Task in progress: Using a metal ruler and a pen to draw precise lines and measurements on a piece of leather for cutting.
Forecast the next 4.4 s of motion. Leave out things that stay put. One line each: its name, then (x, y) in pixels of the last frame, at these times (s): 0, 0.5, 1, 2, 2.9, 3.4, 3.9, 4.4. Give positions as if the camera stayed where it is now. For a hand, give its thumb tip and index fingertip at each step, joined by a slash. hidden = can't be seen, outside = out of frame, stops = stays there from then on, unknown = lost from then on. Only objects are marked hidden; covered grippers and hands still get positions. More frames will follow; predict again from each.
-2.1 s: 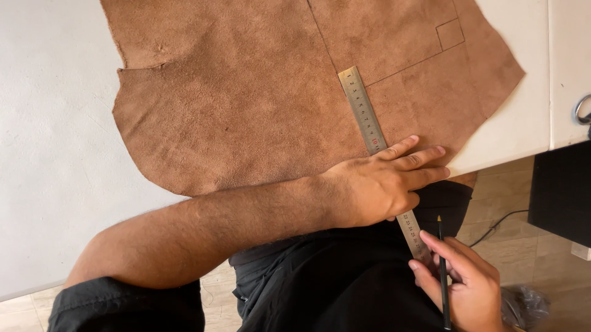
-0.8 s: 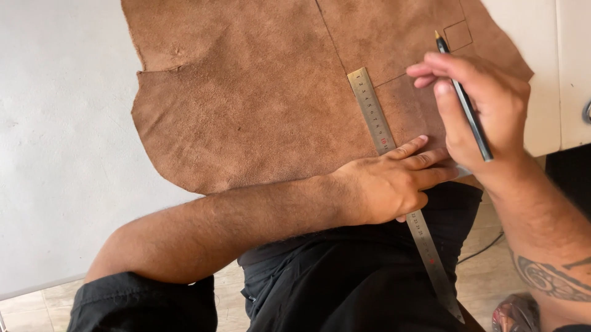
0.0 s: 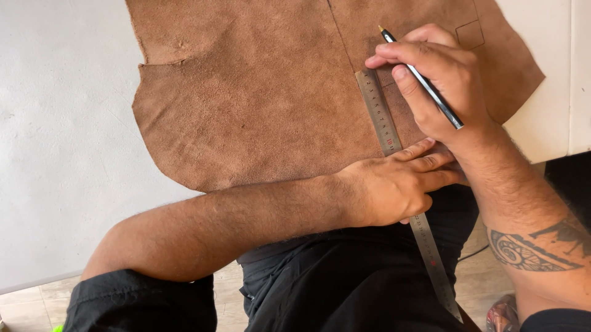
metal ruler: (392, 150) (393, 150) (393, 149) (392, 151) (392, 149) (397, 161) (571, 129) (563, 112)
black pen: (422, 80) (471, 20) (433, 32) (430, 37) (549, 70) (470, 263) (538, 262) (547, 242)
large brown leather hide: (316, 83) (316, 83) (316, 83) (316, 83) (316, 83) (316, 83) (346, 84) (379, 67)
left hand: (421, 207)/(413, 209) (419, 212)/(407, 211) (420, 209)/(410, 210) (423, 208)/(417, 206) (419, 205)/(422, 202) (435, 223)/(464, 200) (304, 162)/(308, 68) (354, 159)/(330, 82)
right hand: (394, 63)/(378, 52) (426, 12)/(405, 22) (400, 30)/(400, 48) (383, 40)/(386, 58) (530, 62)/(514, 55) (432, 260)/(443, 230) (498, 227)/(508, 228) (507, 215)/(510, 212)

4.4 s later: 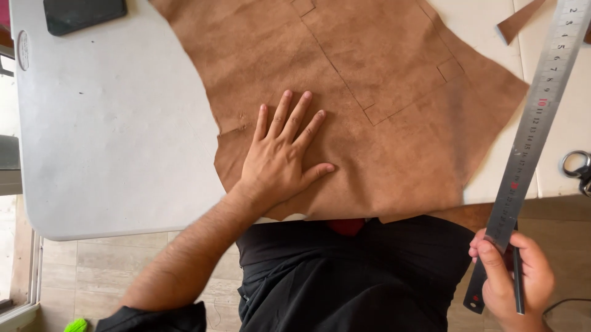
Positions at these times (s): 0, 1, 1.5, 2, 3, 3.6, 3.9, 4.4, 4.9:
metal ruler: (525, 153) (470, 152) (465, 95) (462, 61) (379, 191) (367, 192) (354, 177) (358, 174) (361, 183)
black pen: (518, 272) (480, 240) (494, 157) (504, 90) (420, 259) (412, 277) (431, 271) (395, 267) (393, 281)
large brown leather hide: (356, 101) (359, 109) (338, 109) (337, 115) (336, 109) (360, 120) stops
left hand: (337, 169)/(323, 111) (320, 107)/(312, 47) (312, 108)/(285, 56) (293, 135)/(251, 91) (343, 131)/(327, 97) (349, 124)/(356, 114) (345, 116)/(346, 112) (337, 112)/(348, 105) (345, 146)/(352, 109)
right hand: (481, 242)/(486, 241) (467, 228)/(468, 223) (479, 146)/(484, 142) (482, 86)/(469, 74) (382, 241)/(382, 251) (374, 260)/(383, 243) (406, 256)/(407, 241) (372, 258)/(376, 263) (365, 273)/(374, 276)

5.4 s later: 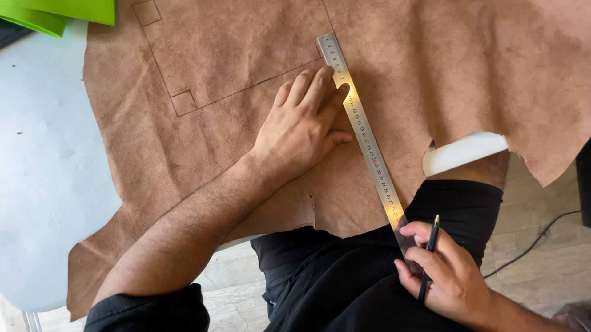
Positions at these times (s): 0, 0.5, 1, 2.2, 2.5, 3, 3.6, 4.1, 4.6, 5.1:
black pen: (429, 258) (430, 259) (430, 259) (429, 260) (468, 228) (345, 7) (344, 20) (333, 23) (332, 25) (389, 12)
right hand: (399, 258)/(410, 259) (401, 256)/(412, 259) (400, 257)/(410, 258) (398, 258)/(408, 259) (454, 250)/(438, 201) outside/(357, 5) outside/(359, 18) (341, 5)/(344, 21) (338, 7)/(341, 25) (374, 6)/(369, 23)

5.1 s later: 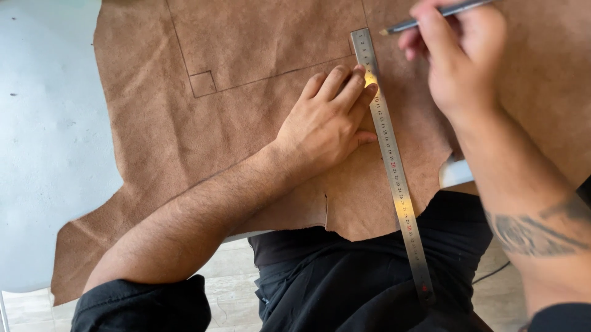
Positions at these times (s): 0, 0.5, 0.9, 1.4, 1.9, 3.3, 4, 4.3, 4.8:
black pen: (438, 15) (437, 258) (430, 258) (430, 259) (429, 257) (358, 23) (364, 19) (361, 23) (361, 25)
right hand: (424, 6)/(414, 23) (394, 250)/(423, 241) (400, 245)/(417, 250) (400, 246)/(415, 247) (392, 248)/(414, 247) (359, 5)/(367, 20) outside/(371, 7) (365, 2)/(366, 13) (364, 5)/(365, 17)

